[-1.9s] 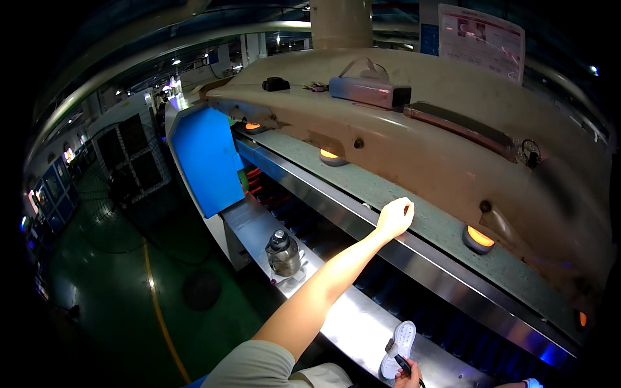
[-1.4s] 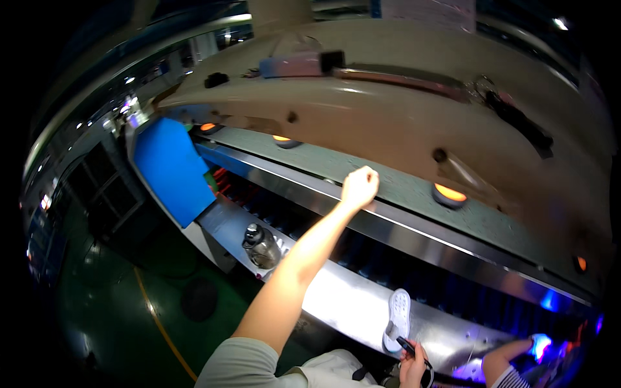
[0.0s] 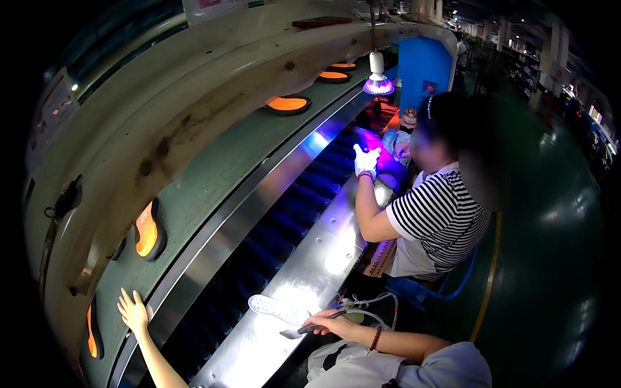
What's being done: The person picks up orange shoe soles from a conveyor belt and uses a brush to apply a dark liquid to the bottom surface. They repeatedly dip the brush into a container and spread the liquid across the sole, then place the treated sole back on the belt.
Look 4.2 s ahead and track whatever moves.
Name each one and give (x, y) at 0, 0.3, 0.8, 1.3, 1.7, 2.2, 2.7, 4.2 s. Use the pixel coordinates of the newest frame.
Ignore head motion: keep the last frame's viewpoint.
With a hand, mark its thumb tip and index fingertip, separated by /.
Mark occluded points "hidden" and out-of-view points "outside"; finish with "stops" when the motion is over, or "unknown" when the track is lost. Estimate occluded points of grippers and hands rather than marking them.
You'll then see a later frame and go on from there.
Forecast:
orange shoe sole with black rim: (147, 230) (147, 230) (147, 230) (147, 230) (147, 230) (147, 230) (147, 230) (140, 243)
black-handled brush with feed tube: (312, 327) (314, 326) (309, 345) (323, 373) (316, 374) (324, 381) (319, 384) (318, 353)
left hand: (135, 293)/(121, 289) (135, 288)/(123, 286) (143, 283)/(131, 276) (151, 277)/(141, 269) (153, 274)/(146, 265) (149, 268)/(146, 270) (153, 271)/(149, 272) (154, 265)/(142, 252)
right hand: (312, 319)/(304, 324) (314, 318)/(306, 323) (315, 338)/(306, 340) (330, 366)/(320, 366) (313, 371)/(305, 368) (322, 377)/(315, 375) (318, 381)/(311, 378) (319, 359)/(313, 349)

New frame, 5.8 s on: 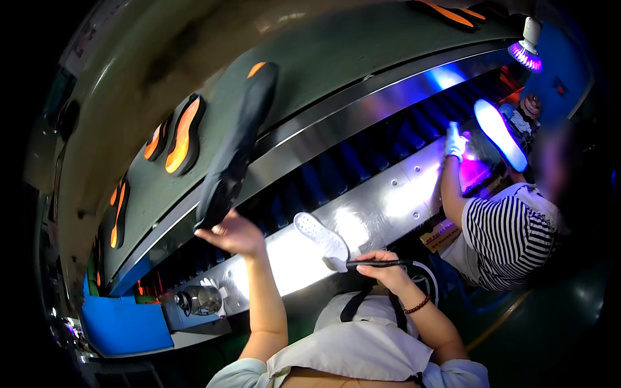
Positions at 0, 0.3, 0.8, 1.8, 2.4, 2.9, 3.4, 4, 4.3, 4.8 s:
orange shoe sole with black rim: (238, 144) (285, 125) (254, 208) (283, 287) (278, 284) (272, 297) (245, 289) (230, 281) (229, 277) (223, 264)
black-handled brush with feed tube: (367, 264) (341, 288) (354, 307) (277, 261) (281, 305) (255, 295) (274, 323) (303, 329) (311, 330) (311, 302)
left hand: (196, 232)/(203, 197) (236, 152)/(251, 142) (229, 258)/(241, 247) (240, 279)/(269, 261) (237, 280)/(265, 256) (225, 285)/(245, 264) (200, 289)/(216, 258) (181, 284)/(197, 253) (179, 277)/(192, 250) (168, 262)/(183, 240)
right hand: (359, 270)/(356, 262) (338, 290)/(337, 282) (350, 308)/(351, 300) (273, 264)/(269, 255) (271, 301)/(267, 296) (253, 302)/(247, 294) (270, 325)/(263, 317) (298, 335)/(285, 328) (312, 337)/(297, 330) (316, 306)/(307, 298)

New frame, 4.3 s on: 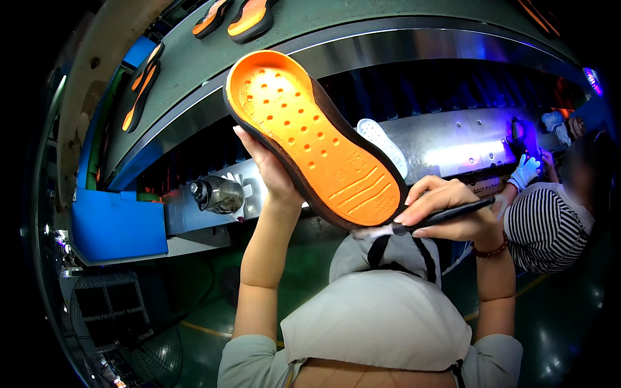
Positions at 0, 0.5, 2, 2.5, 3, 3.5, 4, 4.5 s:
orange shoe sole with black rim: (314, 144) (315, 123) (351, 110) (365, 121) (386, 178) (380, 205) (330, 191) (368, 188)
black-handled brush with feed tube: (425, 221) (430, 185) (388, 221) (397, 210) (417, 238) (421, 229) (434, 260) (414, 161)
left hand: (235, 133)/(274, 97) (232, 103)/(279, 71) (296, 160)/(330, 137) (286, 174)/(317, 154) (343, 168)/(365, 163) (335, 187)/(356, 185) (258, 171)/(297, 165) (330, 160)/(386, 161)
right hand: (419, 233)/(410, 219) (434, 191)/(426, 180) (385, 222)/(381, 212) (391, 224)/(386, 213) (405, 246)/(397, 239) (418, 238)/(409, 232) (431, 269)/(427, 261) (409, 161)/(407, 152)

